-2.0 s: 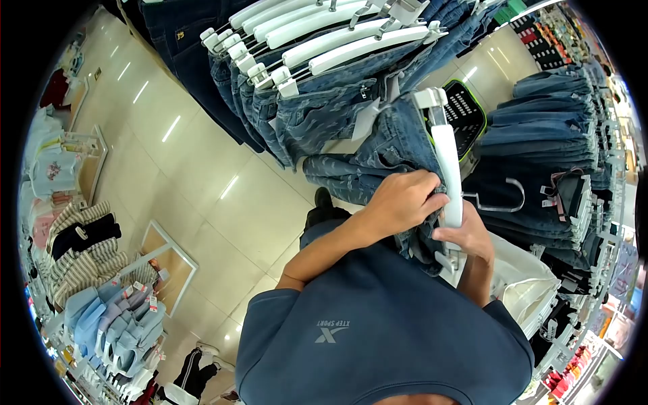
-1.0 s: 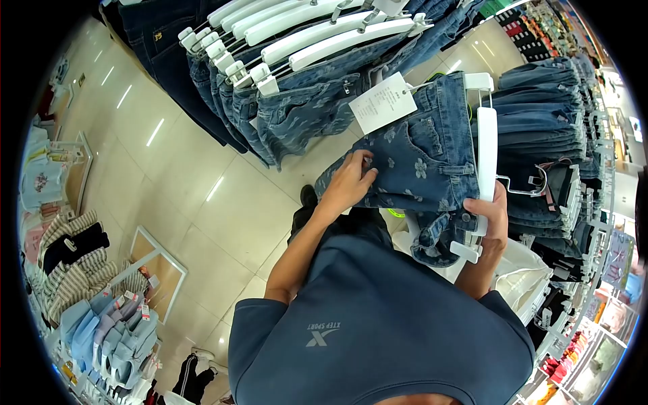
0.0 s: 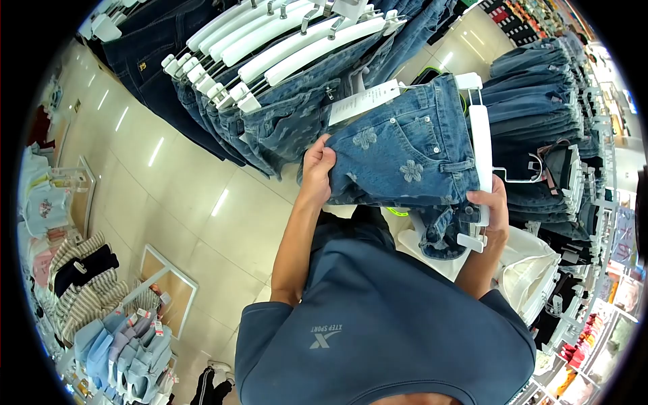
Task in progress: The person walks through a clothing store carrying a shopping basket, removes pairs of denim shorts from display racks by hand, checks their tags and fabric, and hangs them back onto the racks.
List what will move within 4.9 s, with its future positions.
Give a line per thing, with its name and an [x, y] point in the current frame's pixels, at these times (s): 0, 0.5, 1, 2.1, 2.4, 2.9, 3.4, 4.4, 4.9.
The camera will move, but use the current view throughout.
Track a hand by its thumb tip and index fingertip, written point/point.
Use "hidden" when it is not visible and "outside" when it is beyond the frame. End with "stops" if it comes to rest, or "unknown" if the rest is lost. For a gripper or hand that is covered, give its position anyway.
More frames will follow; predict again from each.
floral-print jeans on white clip hanger: [405, 157] [406, 156] [408, 153] [428, 152] [431, 138] [447, 112] [443, 155] [465, 133] [485, 153]
left hand: [328, 144]/[342, 138] [333, 160]/[346, 157] [333, 152]/[345, 147] [420, 239]/[397, 160] [429, 207]/[369, 140] [434, 155]/[433, 136] [406, 123]/[382, 107] [355, 225]/[353, 215] [415, 239]/[416, 229]
right hand: [472, 198]/[465, 174] [468, 196]/[461, 172] [474, 194]/[467, 167] [511, 138]/[496, 131] [496, 121]/[480, 117] [505, 128]/[479, 104] [508, 132]/[533, 118] [573, 103]/[568, 121] [622, 201]/[607, 185]

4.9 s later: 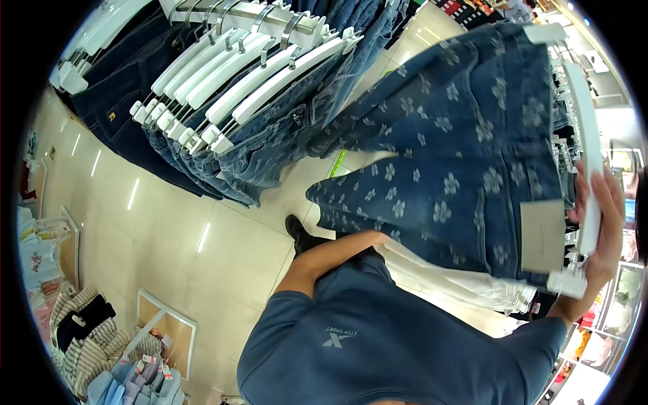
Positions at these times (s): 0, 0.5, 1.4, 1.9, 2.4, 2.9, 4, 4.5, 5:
floral-print jeans on white clip hanger: [456, 157] [466, 204] [352, 194] [344, 196] [353, 189] [357, 181] [322, 191] [312, 173] [296, 146]
left hand: [402, 244]/[400, 235] [339, 183]/[330, 179] [273, 255]/[265, 244] [302, 240]/[292, 228] [330, 232]/[321, 222] [338, 232]/[332, 224] [274, 218]/[266, 225] [268, 191]/[258, 205] [248, 141]/[239, 151]
right hand: [598, 174]/[580, 162] [615, 253]/[605, 237] [443, 163]/[429, 164] [418, 158]/[399, 162] [421, 158]/[406, 157] [432, 156]/[416, 149] [430, 130]/[427, 117] [400, 67]/[384, 79] [364, 28]/[369, 35]

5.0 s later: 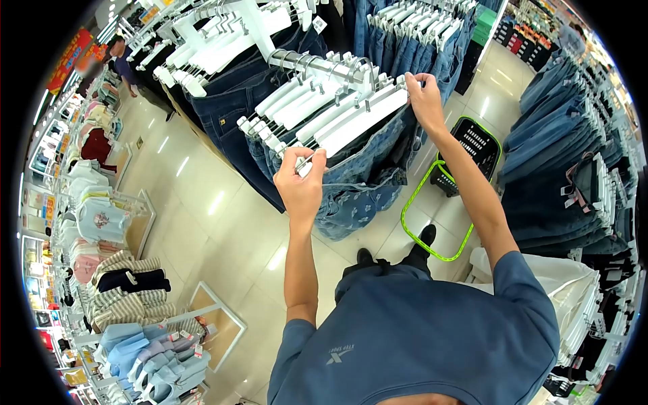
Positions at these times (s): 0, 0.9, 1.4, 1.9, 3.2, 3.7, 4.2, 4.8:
floral-print jeans on white clip hanger: [364, 172] [363, 172] [375, 165] stops
black shopping basket with green handle: [470, 152] [470, 152] [470, 152] [488, 148] [517, 120] [506, 107] [491, 96] [489, 96]
left hand: [320, 150]/[314, 157] [320, 162]/[296, 151] [344, 218]/[317, 212] [366, 247]/[366, 249] [439, 206]/[438, 208] [443, 189]/[444, 191] [427, 147]/[427, 149] [411, 189]/[412, 190]
right hand: [407, 76]/[414, 81] [425, 108]/[430, 104] [438, 283]/[435, 287] [438, 249]/[439, 248] [478, 193]/[482, 198] [482, 190]/[486, 195] [477, 156]/[481, 163] [479, 148]/[485, 153]

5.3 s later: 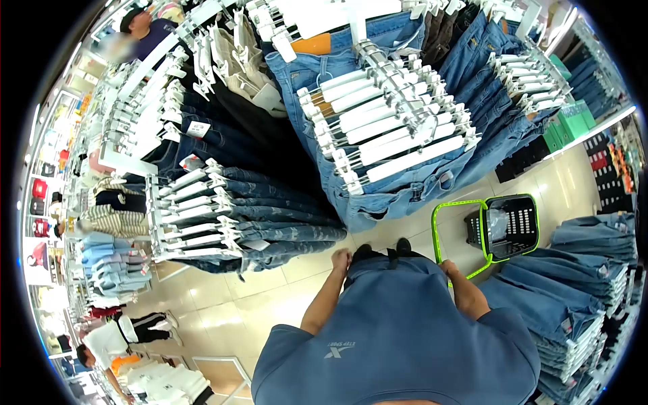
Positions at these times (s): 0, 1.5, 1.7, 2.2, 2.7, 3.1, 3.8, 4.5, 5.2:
black shopping basket with green handle: [508, 228] [523, 228] stops
light blue jeans on white clip hanger: [410, 187] [414, 192] [417, 192] [419, 199] [452, 218] [455, 221] [443, 217] [450, 221] [439, 217]
left hand: [347, 248]/[349, 254] [365, 203]/[363, 203] [366, 199]/[365, 192] [367, 213]/[372, 212] [385, 222]/[382, 196] [373, 216]/[369, 204] [460, 248]/[453, 236] [456, 257]/[455, 263] [411, 235]/[402, 231]
right hand: [438, 265]/[442, 268] [460, 188]/[458, 185] [487, 158]/[486, 149] [482, 160]/[477, 149] [521, 179]/[505, 177] [520, 169]/[505, 187] [511, 178]/[492, 202] [520, 178]/[496, 201] [512, 205]/[498, 207]

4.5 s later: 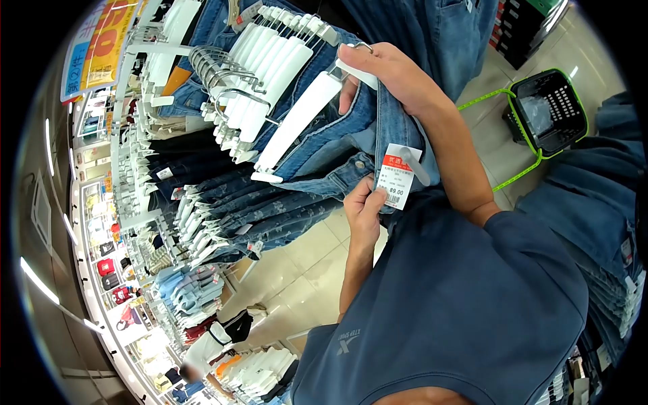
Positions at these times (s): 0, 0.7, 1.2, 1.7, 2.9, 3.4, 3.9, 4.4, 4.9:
light blue jeans on white clip hanger: [354, 147] [340, 147] [343, 151] [352, 136] [351, 162] [342, 173] [337, 159] [326, 184] [319, 205]
left hand: [380, 188]/[384, 194] [325, 179]/[335, 173] [339, 161]/[336, 150] [293, 175]/[303, 155] [323, 208]/[314, 186] [311, 220]/[304, 195] [306, 221]/[292, 191] [309, 203]/[301, 203] [266, 238]/[289, 204]
right hand: [341, 52]/[346, 103] [331, 103]/[335, 113] [337, 111]/[347, 110] [423, 23]/[410, 50] [398, 27]/[389, 51] [383, 33]/[375, 61] [381, 26]/[375, 57] [360, 95]/[346, 104] [318, 254]/[310, 218]

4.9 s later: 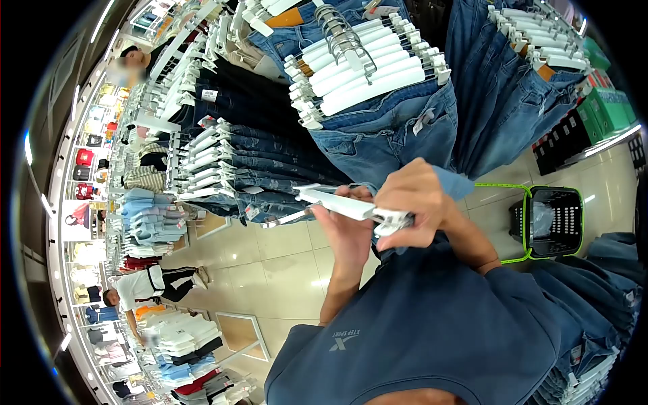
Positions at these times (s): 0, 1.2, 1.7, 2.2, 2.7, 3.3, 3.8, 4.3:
light blue jeans on white clip hanger: [390, 202] [327, 238] [369, 173] [343, 153] [349, 161] [352, 158] [343, 162] [277, 251]
left hand: [312, 207]/[348, 188] [260, 249]/[293, 234] [243, 99]/[270, 96] [389, 200]/[397, 205] [405, 186]/[405, 193] [392, 194]/[393, 202] [423, 229]/[422, 231] [436, 271]/[442, 252]
right hand: [380, 243]/[389, 209] [367, 140]/[343, 102] [404, 102]/[409, 71] [369, 57]/[411, 72] [355, 72]/[386, 87] [352, 75]/[386, 88] [359, 91]/[390, 102] [314, 216]/[358, 228]

